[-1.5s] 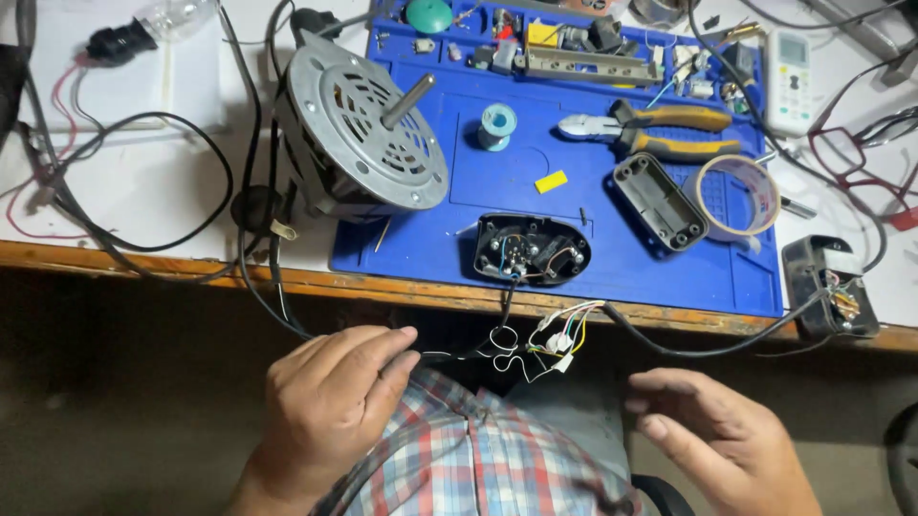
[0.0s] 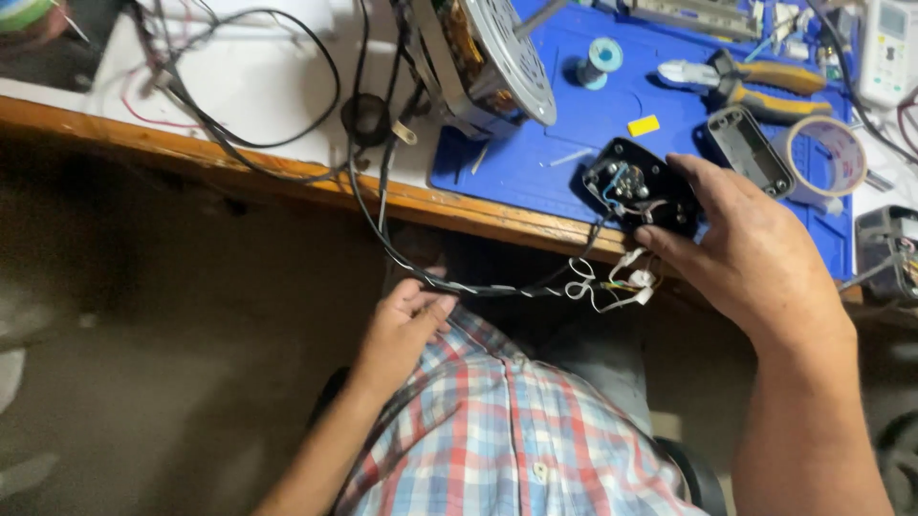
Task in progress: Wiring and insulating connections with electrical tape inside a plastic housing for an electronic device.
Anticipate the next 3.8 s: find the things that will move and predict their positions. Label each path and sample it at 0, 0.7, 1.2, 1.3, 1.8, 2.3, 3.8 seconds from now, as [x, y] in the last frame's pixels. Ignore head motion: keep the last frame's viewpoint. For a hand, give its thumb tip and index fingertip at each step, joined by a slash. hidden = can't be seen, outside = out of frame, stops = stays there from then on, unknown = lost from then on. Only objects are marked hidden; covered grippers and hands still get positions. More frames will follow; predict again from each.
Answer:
black plastic switch housing with wires: [640, 191] [646, 191] [649, 189] [650, 188] [643, 181] [672, 191] [659, 387]
black cable bundle with white wire: [466, 290] [472, 345] [471, 345] [472, 346] [464, 341] [459, 329] [484, 309]
left hand: [450, 302]/[446, 298] [453, 342]/[455, 338] [458, 351]/[459, 345] [457, 352]/[459, 344] [452, 348]/[456, 345] [448, 336]/[455, 347] [568, 358]/[573, 364]
right hand: [652, 241]/[679, 160] [653, 232]/[686, 156] [660, 228]/[688, 153] [661, 225]/[690, 154] [657, 222]/[685, 152] [718, 227]/[738, 171] [659, 433]/[669, 393]

